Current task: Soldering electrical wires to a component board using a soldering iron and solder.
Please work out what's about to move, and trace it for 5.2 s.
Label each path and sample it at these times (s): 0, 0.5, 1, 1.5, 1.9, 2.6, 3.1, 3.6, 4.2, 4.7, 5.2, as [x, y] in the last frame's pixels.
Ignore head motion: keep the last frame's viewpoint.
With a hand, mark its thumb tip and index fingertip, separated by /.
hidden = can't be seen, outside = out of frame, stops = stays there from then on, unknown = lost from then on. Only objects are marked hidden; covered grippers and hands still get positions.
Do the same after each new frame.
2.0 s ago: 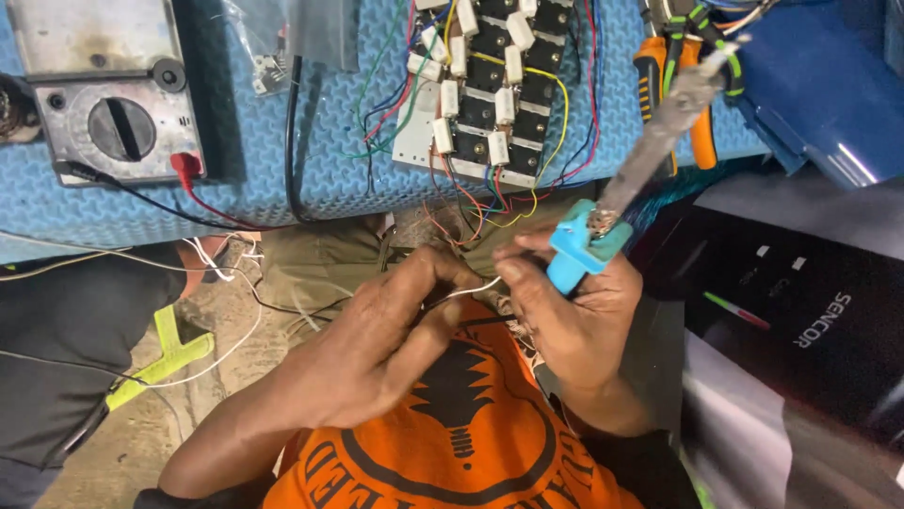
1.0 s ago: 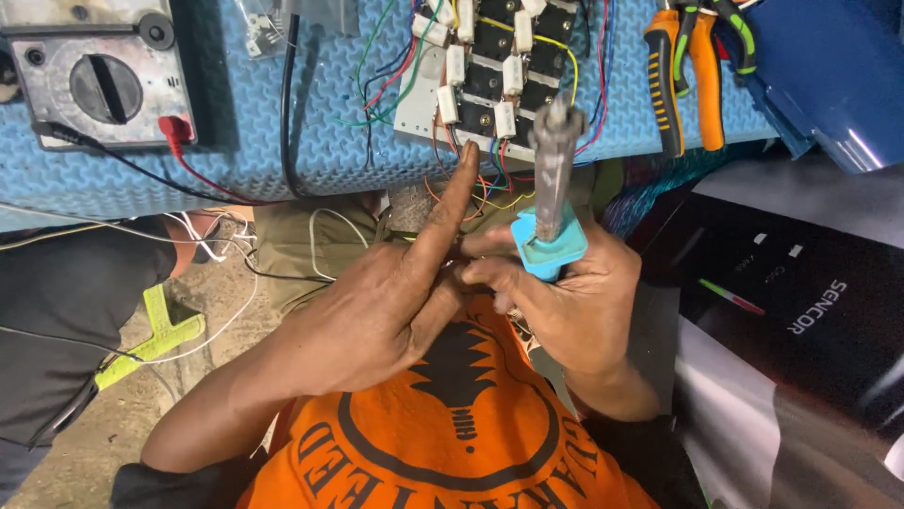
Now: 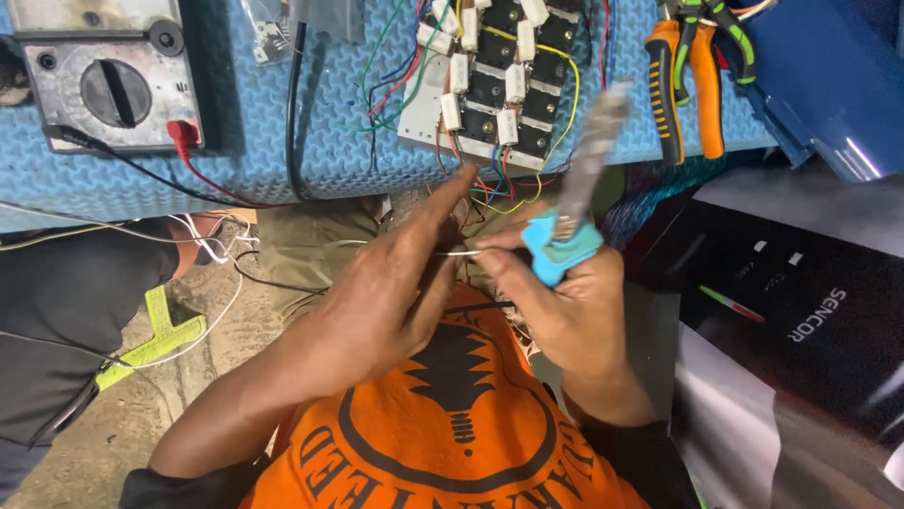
blue-handled soldering iron: [565, 229] [568, 213] [547, 217] [555, 199] [580, 187] [571, 208] [569, 207] [564, 216] [554, 215] [563, 177] [568, 147]
thin white wire: [459, 254] [468, 245] [467, 244] [315, 240] [453, 233] [435, 236] [428, 241] [427, 239] [428, 236] [481, 219] [487, 195]
left hand: [453, 263]/[464, 170] [453, 258]/[474, 240] [438, 257]/[464, 232] [461, 250]/[462, 235] [464, 240]/[466, 228] [470, 238]/[473, 235] [468, 241]/[463, 249] [467, 237]/[463, 246] [470, 236]/[472, 241] [467, 234]/[465, 220] [473, 205]/[472, 192]
right hand: [486, 251]/[484, 246] [490, 245]/[492, 241] [476, 243]/[480, 234] [481, 236]/[485, 231] [496, 225]/[499, 204] [491, 226]/[495, 225] [489, 231]/[493, 221] [484, 236]/[490, 226] [486, 232]/[487, 227] [497, 218]/[503, 208] [500, 196]/[504, 186]

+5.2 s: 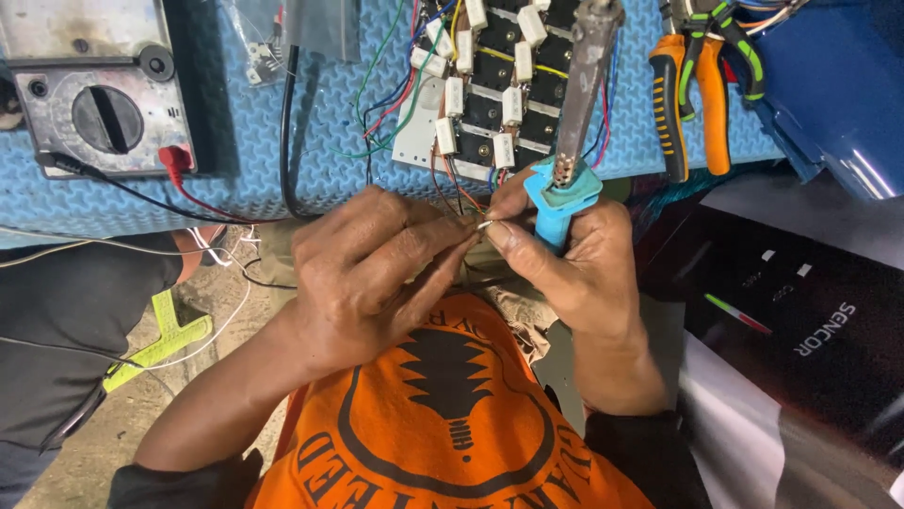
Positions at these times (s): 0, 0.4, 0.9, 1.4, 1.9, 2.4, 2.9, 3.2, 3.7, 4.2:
blue-handled soldering iron: [565, 175] [644, 123] [794, 165] [833, 271] [825, 278] [645, 196] [617, 149] [612, 135] [604, 133] [604, 131]
thin white wire: [480, 226] [445, 124] [456, 76] [454, 63] [449, 62] [450, 57] [452, 57] [391, 210] [390, 216] [390, 220]
left hand: [465, 239]/[464, 227] [440, 134]/[437, 145] [454, 78]/[444, 84] [449, 47]/[447, 66] [447, 53]/[439, 66] [450, 44]/[434, 64] [442, 36]/[435, 67] [436, 28]/[427, 75] [440, 37]/[431, 69] [443, 38]/[433, 67]
right hand: [495, 225]/[499, 214] [593, 203]/[598, 130] [755, 273]/[762, 241] [742, 390]/[848, 322] [810, 390]/[771, 292] [695, 216]/[690, 236] [669, 184]/[667, 150] [661, 172]/[659, 136] [659, 174]/[654, 127] [659, 172]/[660, 126]

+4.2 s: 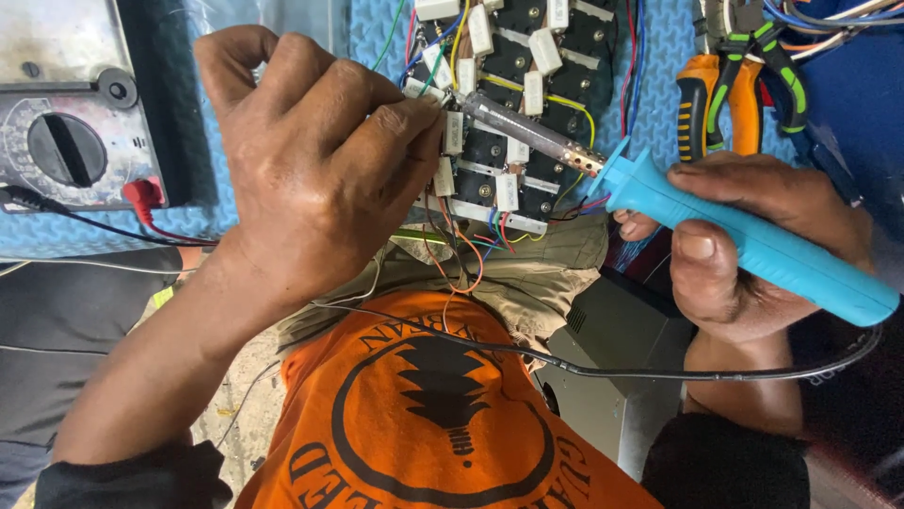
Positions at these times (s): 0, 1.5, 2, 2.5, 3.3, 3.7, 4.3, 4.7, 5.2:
blue-handled soldering iron: [617, 174] [611, 172] [607, 173] [600, 178] [678, 205] [698, 228] [708, 282] [710, 314] [722, 337]
thin white wire: [370, 286] [385, 284] [388, 287] [391, 284] [395, 286] [404, 288] [415, 271] [414, 239] [397, 211]
left hand: [434, 80]/[422, 113] [430, 81]/[412, 121] [428, 82]/[408, 123] [419, 80]/[400, 128] [418, 84]/[410, 126] [433, 90]/[427, 121] [455, 106]/[457, 129] [425, 151]/[439, 159] [392, 234]/[396, 235]
right hand: [677, 228]/[682, 172] [681, 218]/[679, 171] [664, 218]/[646, 206] [666, 194]/[625, 230] [748, 228]/[675, 247] [782, 297]/[764, 242] [758, 351]/[752, 293] [762, 382]/[752, 335] [766, 413]/[764, 363]

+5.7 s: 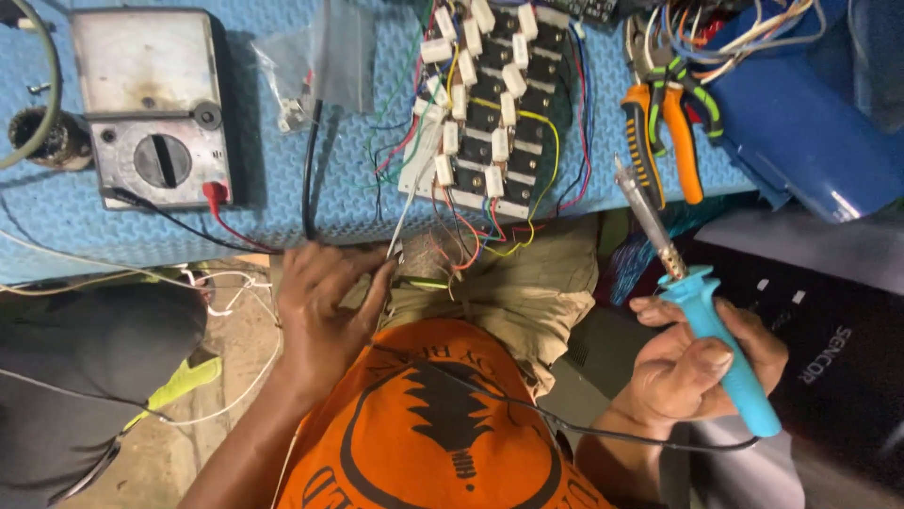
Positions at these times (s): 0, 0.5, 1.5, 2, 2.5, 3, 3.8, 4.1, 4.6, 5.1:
blue-handled soldering iron: [685, 283] [683, 282] [690, 278] [617, 168] [611, 149] [641, 112] [623, 111] stops
thin white wire: [397, 233] [371, 254] [386, 219] stops
thin dark blue-black wire: [379, 167] [379, 167] [379, 167] [379, 167] [410, 129] [407, 136] [410, 137] [417, 121] [418, 120] [406, 146]
left hand: [391, 263]/[386, 264] [352, 306]/[349, 307] [321, 280]/[309, 252] [370, 157]/[366, 122] [397, 134]/[399, 124] [401, 141]/[401, 132] [414, 127]/[401, 114] [412, 109]/[406, 102] [403, 100]/[389, 119] [397, 124]/[386, 136]
right hand: [720, 347]/[727, 314] [710, 347]/[721, 312] [697, 347]/[727, 318] [529, 232]/[590, 216] [529, 224]/[576, 194] [586, 167]/[603, 145] [580, 164]/[592, 141] stops

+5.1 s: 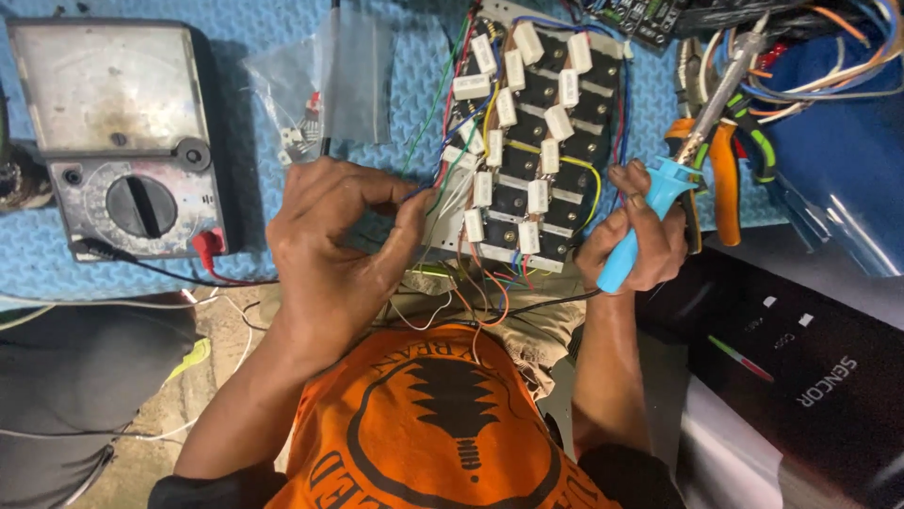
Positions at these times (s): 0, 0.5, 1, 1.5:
thin dark blue-black wire: [424, 189] [384, 215] [422, 184] [443, 192]
left hand: [422, 186]/[410, 202] [384, 199]/[383, 175] [382, 190]/[381, 188] [366, 201]/[379, 202]

